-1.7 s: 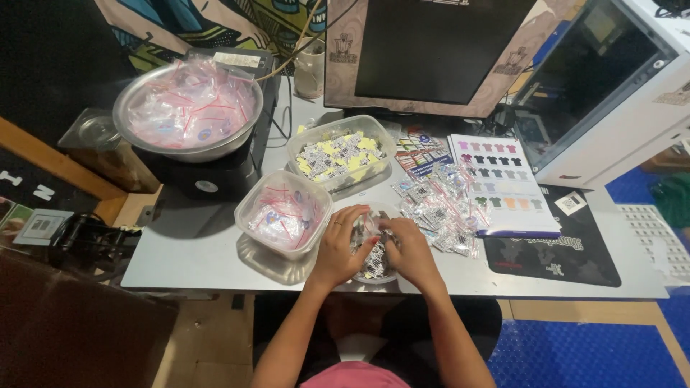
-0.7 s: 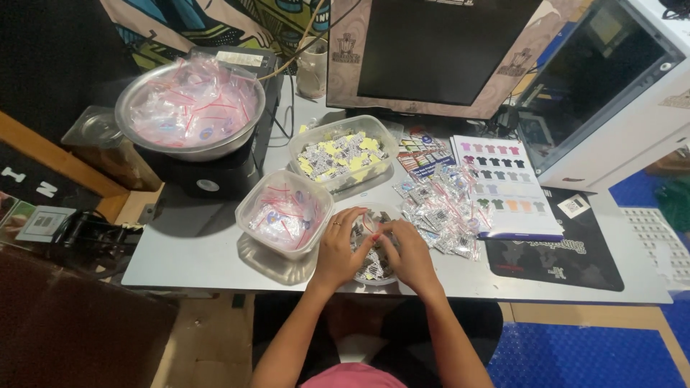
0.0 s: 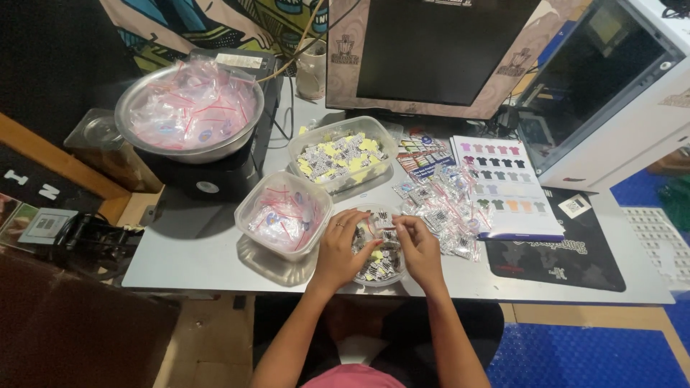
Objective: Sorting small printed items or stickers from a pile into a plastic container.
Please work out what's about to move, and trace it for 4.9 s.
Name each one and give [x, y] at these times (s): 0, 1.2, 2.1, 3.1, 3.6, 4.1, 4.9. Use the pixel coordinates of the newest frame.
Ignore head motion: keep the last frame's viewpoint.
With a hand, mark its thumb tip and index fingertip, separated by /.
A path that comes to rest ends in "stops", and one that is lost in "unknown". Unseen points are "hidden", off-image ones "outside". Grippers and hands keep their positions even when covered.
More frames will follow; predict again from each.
left hand: [380, 240]/[368, 216] [380, 245]/[375, 219] [382, 246]/[382, 224] [388, 254]/[388, 225] [363, 230]/[374, 217] [366, 231]/[372, 228] [366, 231]/[369, 219]
right hand: [399, 225]/[394, 223] [389, 230]/[392, 229] [383, 238]/[386, 232] stops

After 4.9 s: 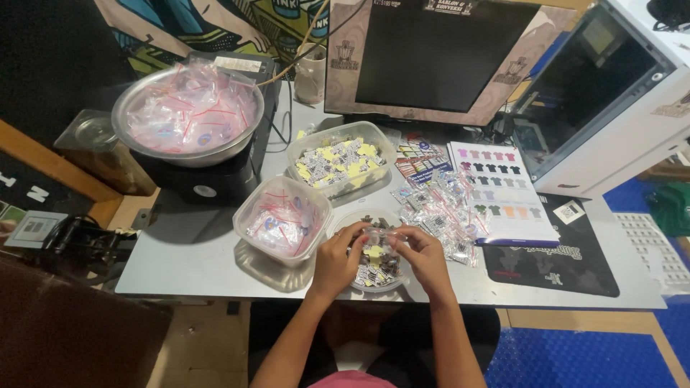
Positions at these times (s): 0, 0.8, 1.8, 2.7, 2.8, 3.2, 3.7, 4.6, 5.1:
left hand: [366, 237]/[369, 225] [369, 238]/[372, 223] [388, 258]/[384, 227] [379, 247]/[366, 219] [379, 248]/[367, 221] [381, 248]/[371, 222] [381, 250]/[374, 226] [382, 255]/[383, 231] [383, 254]/[383, 230]
right hand: [384, 241]/[386, 232] [387, 241]/[388, 238] [394, 235]/[386, 231] [375, 261]/[375, 252] [378, 258]/[377, 250] [398, 228]/[402, 220] [387, 232]/[394, 227] [381, 244]/[385, 237] [381, 245]/[392, 231]

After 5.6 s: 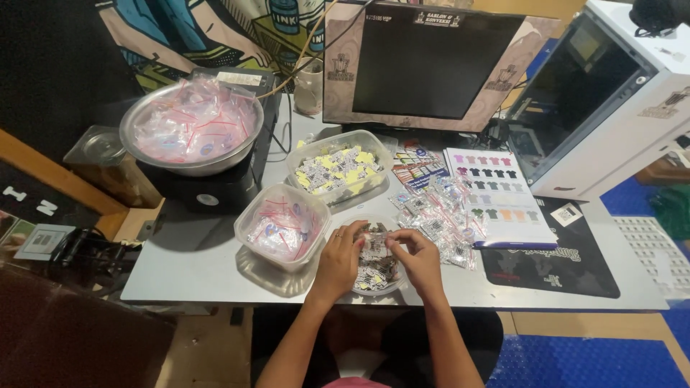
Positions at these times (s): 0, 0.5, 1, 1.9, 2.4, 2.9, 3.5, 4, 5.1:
left hand: [360, 239]/[366, 222] [367, 242]/[368, 227] [359, 238]/[365, 220] [385, 263]/[389, 238] [374, 250]/[365, 223] [374, 249]/[364, 223] [374, 250]/[364, 223] [373, 249]/[363, 224] [379, 251]/[370, 225]
right hand: [383, 244]/[385, 235] [380, 253]/[381, 241] [382, 248]/[384, 244] [381, 250]/[382, 245] [380, 246]/[378, 236] [383, 259]/[375, 243] [368, 266]/[373, 253] [367, 264]/[371, 254] [380, 244]/[393, 222]

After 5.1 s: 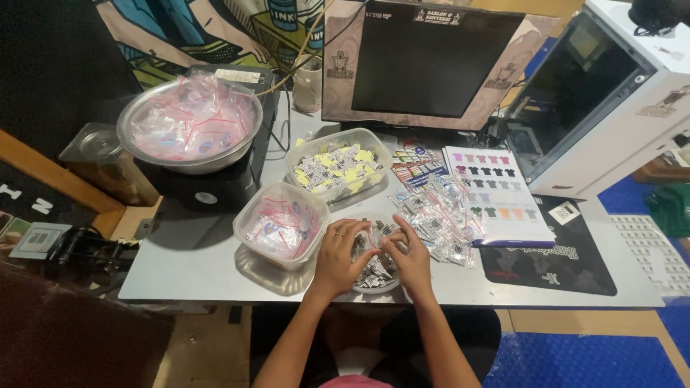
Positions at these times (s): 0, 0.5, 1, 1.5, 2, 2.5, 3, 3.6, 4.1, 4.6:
small printed sticker: [385, 232] [391, 224] [394, 219] [387, 222] [383, 222] hidden hidden hidden hidden hidden
left hand: [379, 250]/[369, 224] [384, 254]/[376, 228] [381, 248]/[374, 219] [376, 245]/[371, 219] [376, 241]/[374, 216] [377, 243]/[379, 220] [378, 247]/[385, 226] [368, 239]/[370, 222] [357, 230]/[349, 210] [362, 231]/[352, 210]
right hand: [380, 243]/[392, 220] [393, 231]/[396, 224] [402, 224]/[403, 217] [392, 221]/[396, 218] [387, 224]/[392, 220] [379, 236]/[383, 232] [377, 238]/[386, 225] [373, 237]/[372, 230] [379, 234]/[382, 227] [375, 238]/[377, 232]

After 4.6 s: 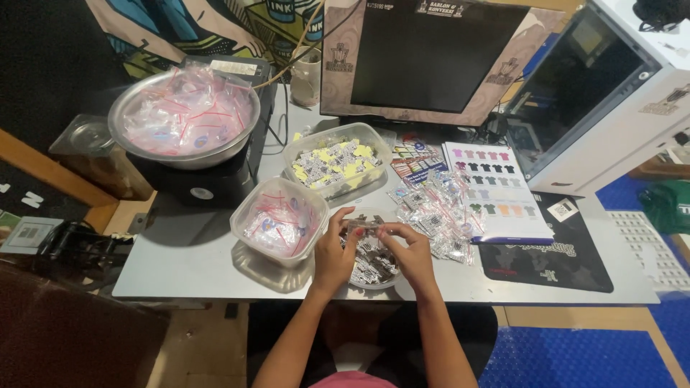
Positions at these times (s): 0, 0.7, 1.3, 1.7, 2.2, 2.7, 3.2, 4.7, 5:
left hand: [362, 229]/[353, 208] [358, 227]/[355, 208] [363, 229]/[368, 219] [366, 232]/[366, 218] [356, 234]/[367, 216] [358, 238]/[366, 219] [361, 236]/[366, 218] [387, 249]/[385, 220] [384, 252]/[379, 223]

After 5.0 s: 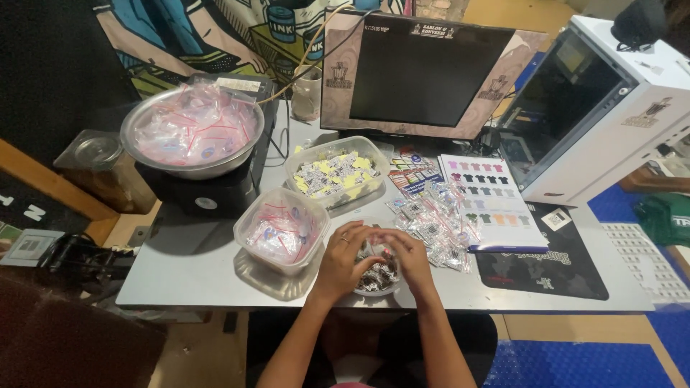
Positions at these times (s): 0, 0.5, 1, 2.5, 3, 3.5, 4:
small clear zip bag with red seal: [374, 244] [359, 238] [371, 240] stops
left hand: [383, 258]/[377, 230] [370, 252]/[355, 225] [382, 255]/[367, 227] [378, 254]/[369, 228] [380, 255]/[375, 232] [380, 259]/[377, 233] [366, 241]/[365, 222]
right hand: [383, 237]/[372, 233] [362, 261]/[365, 250] [392, 228]/[393, 230] [377, 246]/[384, 248] [380, 242]/[385, 239] [378, 247]/[378, 240] [375, 248]/[386, 231]

